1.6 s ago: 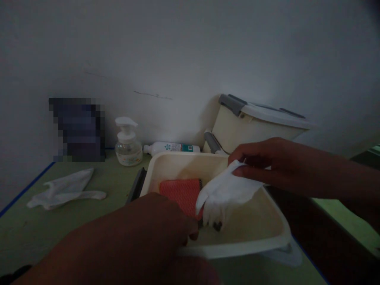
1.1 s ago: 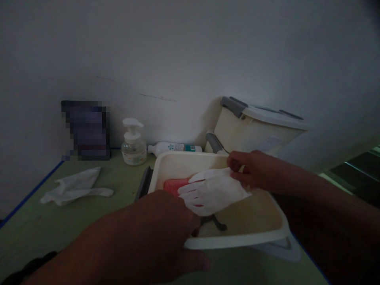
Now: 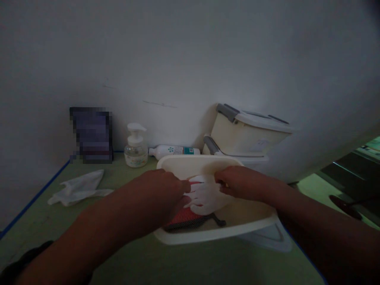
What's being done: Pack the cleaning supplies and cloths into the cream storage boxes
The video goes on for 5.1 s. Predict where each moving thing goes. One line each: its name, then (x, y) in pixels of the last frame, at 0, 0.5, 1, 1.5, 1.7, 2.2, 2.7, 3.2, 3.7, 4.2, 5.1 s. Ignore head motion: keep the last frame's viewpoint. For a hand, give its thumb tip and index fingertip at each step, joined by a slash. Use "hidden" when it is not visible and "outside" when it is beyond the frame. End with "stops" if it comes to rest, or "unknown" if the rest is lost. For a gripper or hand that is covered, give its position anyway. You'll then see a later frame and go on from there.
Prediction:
white fabric glove: (208, 195) (203, 198) (211, 203) (200, 212) stops
white fabric glove: (80, 188) (80, 188) (80, 188) (80, 188) (87, 190) (101, 193) (158, 220) (173, 158) (234, 193) (211, 166) (217, 153)
left hand: (189, 198)/(185, 206) (188, 203)/(178, 209) (189, 200)/(182, 207) (107, 177)/(109, 172) (85, 203)/(93, 185) (102, 168)/(101, 176) (203, 114)/(196, 122) (173, 108)/(160, 96) (204, 162)/(205, 129) (209, 149)/(201, 152) (188, 140)/(184, 147)
right hand: (223, 186)/(221, 188) (220, 196)/(218, 199) (219, 189)/(212, 181) (184, 188)/(176, 180) (180, 193)/(172, 181) (187, 206)/(173, 201) (194, 187)/(186, 148) (189, 190)/(179, 172) (232, 147)/(207, 144) (237, 137)/(222, 127) (248, 125)/(238, 136)

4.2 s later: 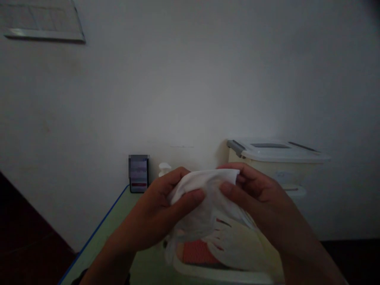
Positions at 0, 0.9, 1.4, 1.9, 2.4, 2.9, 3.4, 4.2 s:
white fabric glove: (205, 206) (215, 194) (218, 197) (214, 200) (207, 222) (207, 218) (212, 227) (207, 231)
left hand: (202, 194)/(201, 194) (193, 184)/(193, 188) (192, 206)/(196, 203) (193, 202)/(203, 179) (203, 201)/(205, 196) (194, 197)/(192, 194) (197, 206)/(200, 200) (201, 206)/(199, 202)
right hand: (219, 186)/(214, 175) (236, 172)/(234, 178) (240, 168)/(235, 173) (224, 179)/(225, 182) (211, 207)/(216, 200) (225, 196)/(227, 189) (225, 198)/(231, 194) (217, 216)/(212, 203)

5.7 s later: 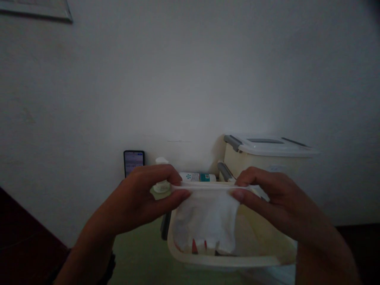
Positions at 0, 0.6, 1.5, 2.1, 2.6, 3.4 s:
white fabric glove: (205, 217) (200, 206) (212, 192) (213, 196) (224, 219) (216, 229)
left hand: (185, 193)/(177, 195) (188, 191)/(181, 181) (198, 189)/(189, 187) (199, 193)/(191, 179) (208, 207)/(207, 198) unknown
right hand: (230, 193)/(238, 201) (221, 189)/(228, 187) (235, 165)/(236, 167) (235, 175)/(244, 180) (241, 206)/(237, 210) (236, 217)/(235, 223)

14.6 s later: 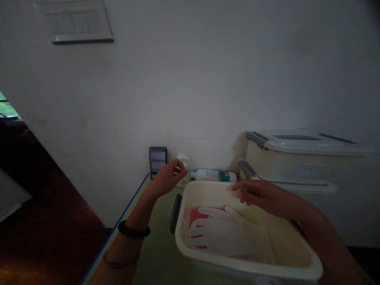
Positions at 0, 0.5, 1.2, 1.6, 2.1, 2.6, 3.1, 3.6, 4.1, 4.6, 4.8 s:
clear pump soap bottle: (182, 170) (183, 169) (183, 173) (179, 158) (193, 173) (203, 190) (211, 203) (218, 213) (217, 211) (220, 199) (218, 198)
left hand: (188, 171)/(184, 174) (186, 169)/(182, 153) (186, 166)/(185, 162) (175, 148)/(173, 142) (183, 147)/(183, 139) (214, 177)/(208, 164) (227, 197)/(224, 187) (229, 199)/(229, 191) (226, 193)/(233, 185) (215, 213)/(229, 190) (216, 210)/(230, 191)
right hand: (238, 195)/(230, 193) (235, 195)/(228, 195) (233, 196)/(229, 197) (234, 195)/(229, 195) (239, 189)/(229, 178) (239, 187)/(232, 167) (233, 198)/(221, 176) (234, 198)/(224, 177) (238, 188)/(231, 163) (270, 173)/(254, 145) (249, 186)/(240, 150)

